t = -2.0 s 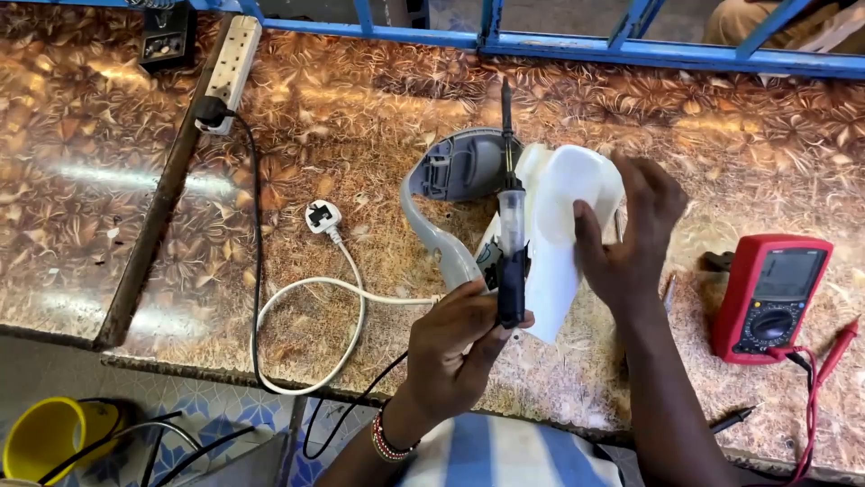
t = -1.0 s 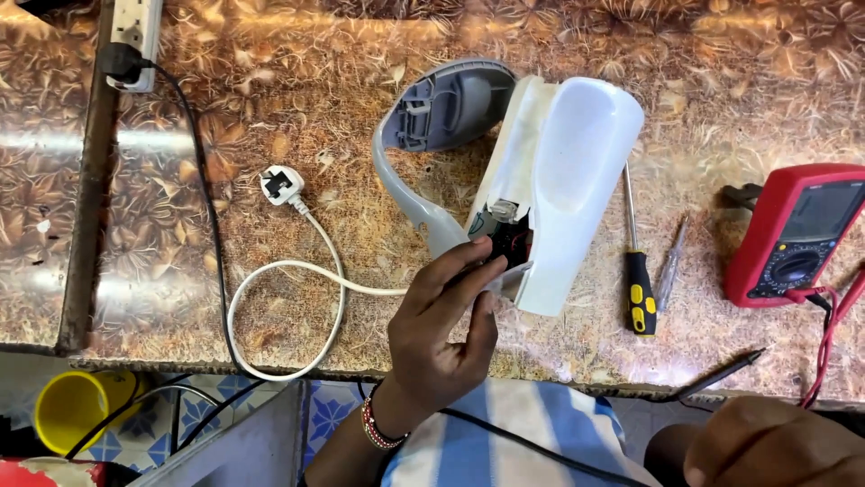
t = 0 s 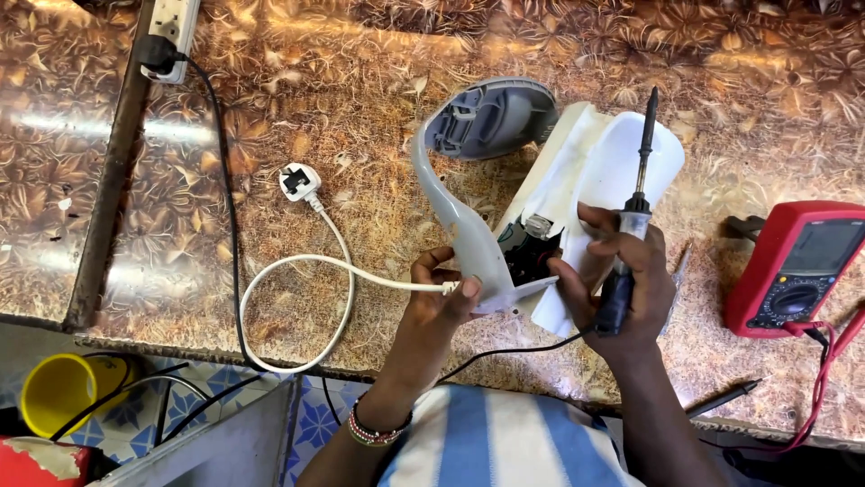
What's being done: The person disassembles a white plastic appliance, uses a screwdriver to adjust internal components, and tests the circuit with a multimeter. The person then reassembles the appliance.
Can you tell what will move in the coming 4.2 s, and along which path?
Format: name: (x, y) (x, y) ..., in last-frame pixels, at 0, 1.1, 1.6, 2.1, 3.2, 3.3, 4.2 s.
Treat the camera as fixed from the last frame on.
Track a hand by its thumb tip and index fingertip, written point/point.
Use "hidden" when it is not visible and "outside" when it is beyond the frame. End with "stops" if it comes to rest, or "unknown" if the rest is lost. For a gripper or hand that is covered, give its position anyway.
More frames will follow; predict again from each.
soldering iron: (634, 219) (788, 403) (680, 426) (673, 392) (652, 406) (653, 406) (665, 396)
white plastic kettle body: (588, 210) (629, 253) (653, 281) stops
grey kettle handle with lid and white power cord: (449, 210) (461, 213) (483, 221) stops
left hand: (475, 282)/(460, 255) (480, 305)/(478, 261) (491, 322)/(493, 268) (497, 325)/(495, 267) stops
right hand: (554, 259)/(600, 250) (795, 425)/(798, 386) (700, 453)/(673, 392) (690, 406)/(680, 349) (686, 433)/(650, 376) (693, 423)/(660, 386) (700, 406)/(664, 365)

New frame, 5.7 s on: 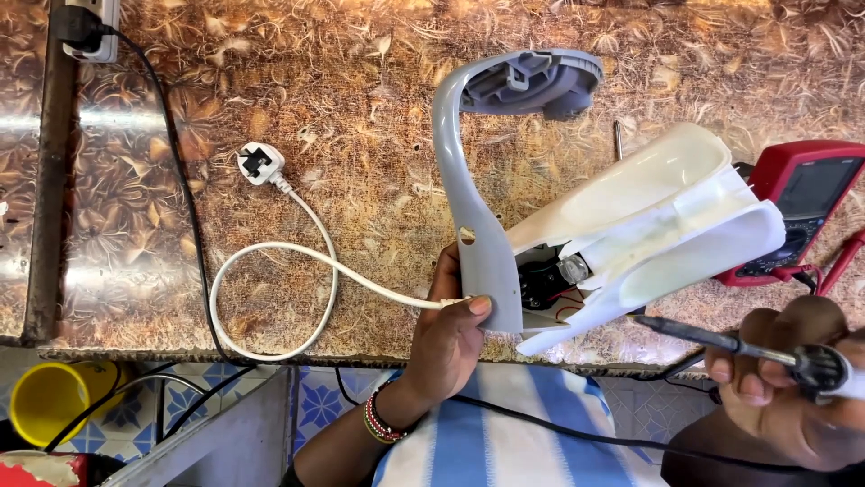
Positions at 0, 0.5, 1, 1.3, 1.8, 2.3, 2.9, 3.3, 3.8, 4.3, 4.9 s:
soldering iron: (818, 371) (795, 462) (818, 457) (729, 369) (679, 345) (667, 345) (668, 344) (669, 344) (656, 344) (666, 340) (702, 321)
white plastic kettle body: (645, 234) (645, 235) (644, 235) (643, 232) (644, 233) (644, 232) (644, 230) (644, 230) (635, 225) (655, 237) (617, 206)
grey kettle handle with lid and white power cord: (462, 189) (457, 190) (459, 189) (457, 189) (458, 190) (458, 190) (459, 188) (460, 187) (454, 185) (475, 186) (435, 188)
left hand: (483, 303)/(478, 247) (483, 301)/(479, 248) (485, 300)/(480, 248) (481, 301)/(477, 246) (484, 302)/(479, 246) (484, 301)/(479, 245) (483, 299)/(481, 244) (484, 300)/(481, 244) (479, 297)/(478, 245) (495, 298)/(489, 241) (468, 293)/(459, 237)
right hand: (844, 409)/(790, 386) (808, 450)/(800, 444) (816, 466)/(801, 449) (790, 403)/(748, 369) (702, 365)/(691, 345) (696, 375)/(692, 348) (693, 372)/(683, 359) (694, 375)/(685, 359) (679, 374)/(665, 366) (702, 369)/(668, 379) (767, 337)/(740, 305)

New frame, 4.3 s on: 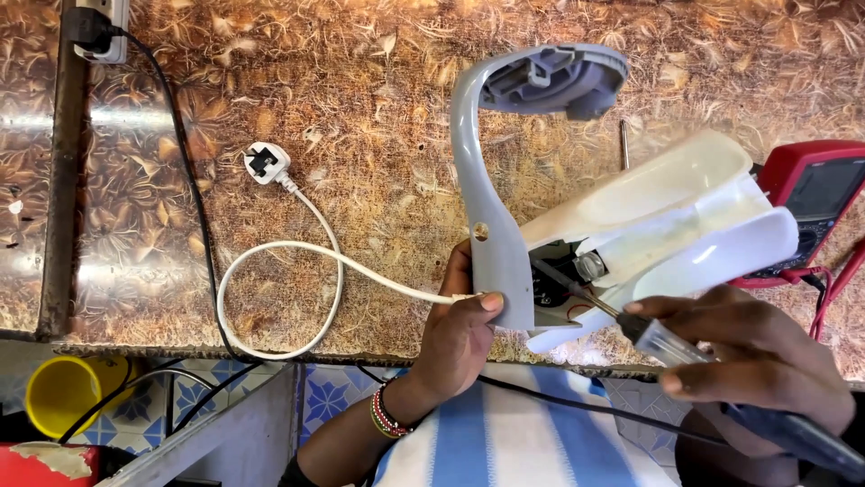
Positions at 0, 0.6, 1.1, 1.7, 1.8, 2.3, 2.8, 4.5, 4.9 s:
soldering iron: (665, 344) (704, 324) (667, 304) (661, 309) (660, 311) (661, 314) (660, 317) (750, 350) (707, 336)
white plastic kettle body: (657, 239) (620, 207) (630, 217) (630, 218) (630, 218) (631, 218) (631, 217) (633, 222) (637, 224)
grey kettle handle with lid and white power cord: (477, 187) (437, 188) (449, 187) (452, 187) (451, 187) (453, 188) (453, 188) (458, 191) (461, 193)
left hand: (495, 299)/(490, 241) (468, 293)/(461, 237) (483, 299)/(477, 242) (482, 299)/(478, 242) (483, 300)/(475, 241) (485, 302)/(478, 242) stops
right hand: (701, 373)/(667, 382) (769, 342)/(742, 308) (700, 300)/(701, 289) (686, 296)/(690, 289) (682, 294)/(687, 294) (680, 308)/(685, 302) (672, 315)/(682, 306) (782, 348)/(736, 334) (774, 336)/(733, 321)

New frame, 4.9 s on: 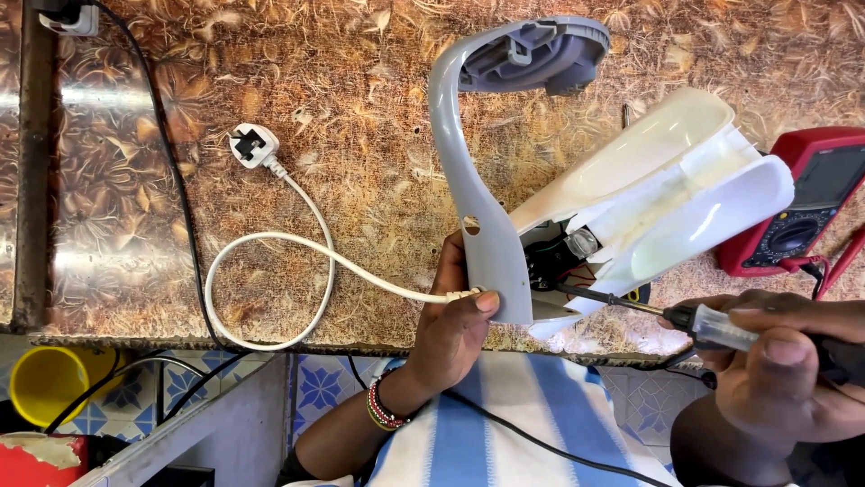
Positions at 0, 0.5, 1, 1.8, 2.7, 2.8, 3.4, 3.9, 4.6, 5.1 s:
soldering iron: (716, 327) (700, 334) (789, 339) (833, 350) (819, 430) (817, 439) (720, 331) (715, 333) (721, 336) (712, 335)
white plastic kettle body: (649, 212) (646, 211) (645, 211) (648, 211) (649, 212) (649, 211) (659, 220) stops
grey kettle handle with lid and white power cord: (464, 179) (461, 178) (460, 179) (463, 177) (464, 179) (463, 178) (472, 179) (478, 182) stops
right hand: (788, 328)/(742, 312) (763, 302)/(767, 295) (842, 329)/(806, 340) (785, 405)/(847, 366) (842, 478)/(847, 478) (836, 454)/(839, 435) (761, 339)/(779, 331) (758, 337)/(771, 336) (759, 341)/(755, 354) (756, 343)/(770, 344)

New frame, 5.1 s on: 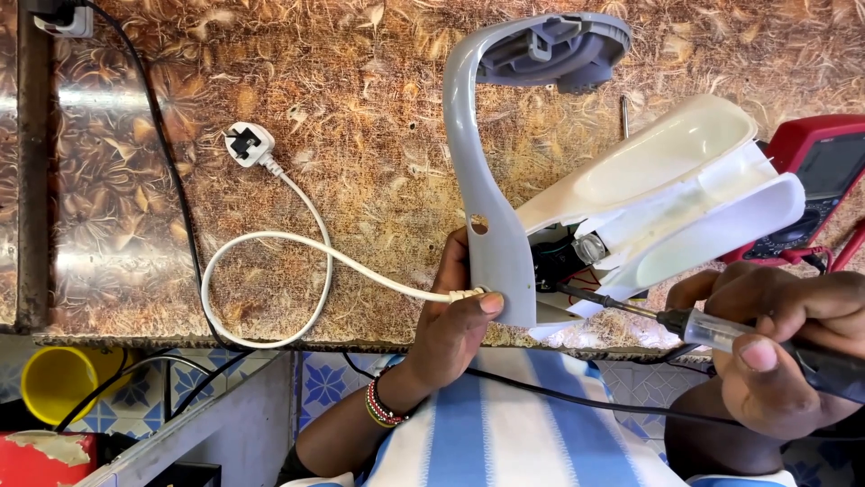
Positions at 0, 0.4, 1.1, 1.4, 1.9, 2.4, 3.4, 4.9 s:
soldering iron: (708, 330) (708, 329) (700, 320) (699, 313) (802, 323) (760, 308) (550, 374) (544, 393)
white plastic kettle body: (660, 218) (659, 217) (648, 204) (644, 199) (636, 213) (486, 247) (445, 303) (437, 308)
grey kettle handle with lid and white power cord: (473, 177) (474, 177) (461, 172) (460, 168) (456, 173) (324, 200) (333, 248) (330, 240)
left hand: (495, 298)/(493, 233) (495, 298)/(495, 234) (490, 289)/(487, 231) (491, 286)/(487, 230) (475, 289)/(474, 230) (338, 316)/(351, 251) (322, 375)/(356, 291) (315, 368)/(353, 290)
right hand: (752, 337)/(768, 338) (749, 339)/(767, 340) (774, 372)/(736, 339) (747, 330)/(750, 335) (769, 327)/(757, 314) (762, 310)/(736, 317) (567, 382)/(536, 365) (541, 410)/(538, 412)

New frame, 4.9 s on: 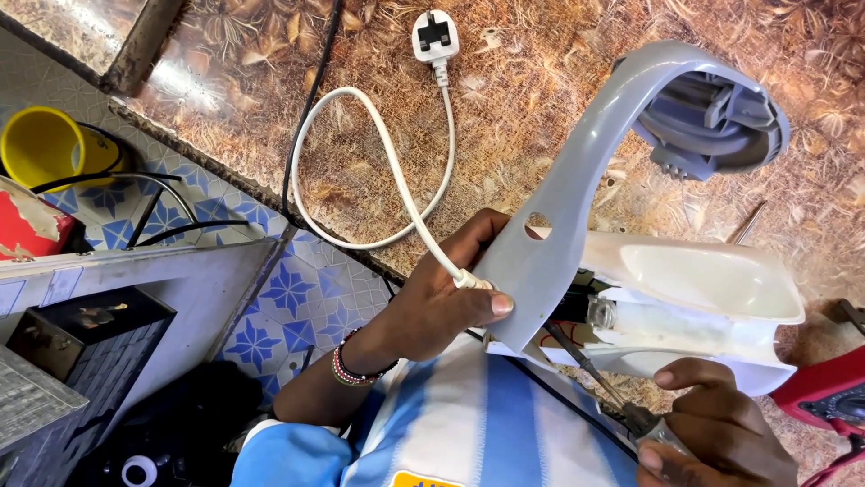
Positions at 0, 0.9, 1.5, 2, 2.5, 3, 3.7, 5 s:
soldering iron: (655, 433) (662, 426) (669, 424) (663, 424) (756, 457) (839, 366) (840, 370) outside
white plastic kettle body: (669, 311) (665, 311) (665, 308) (661, 309) (661, 309) (642, 309) (642, 310) (662, 323)
grey kettle handle with lid and white power cord: (574, 183) (568, 182) (564, 180) (557, 180) (554, 178) (520, 163) (515, 160) outside
left hand: (507, 299)/(532, 240) (504, 298)/(528, 242) (506, 292)/(529, 236) (497, 291)/(528, 232) (492, 288)/(525, 228) (466, 276)/(507, 216) (450, 275)/(496, 206) (600, 402)/(628, 366)
right hand: (638, 444)/(644, 447) (649, 434)/(654, 428) (668, 440)/(663, 425) (662, 438)/(656, 425) (781, 399)/(811, 445) (808, 403)/(833, 352) (814, 415)/(844, 357) (822, 400)/(823, 363)

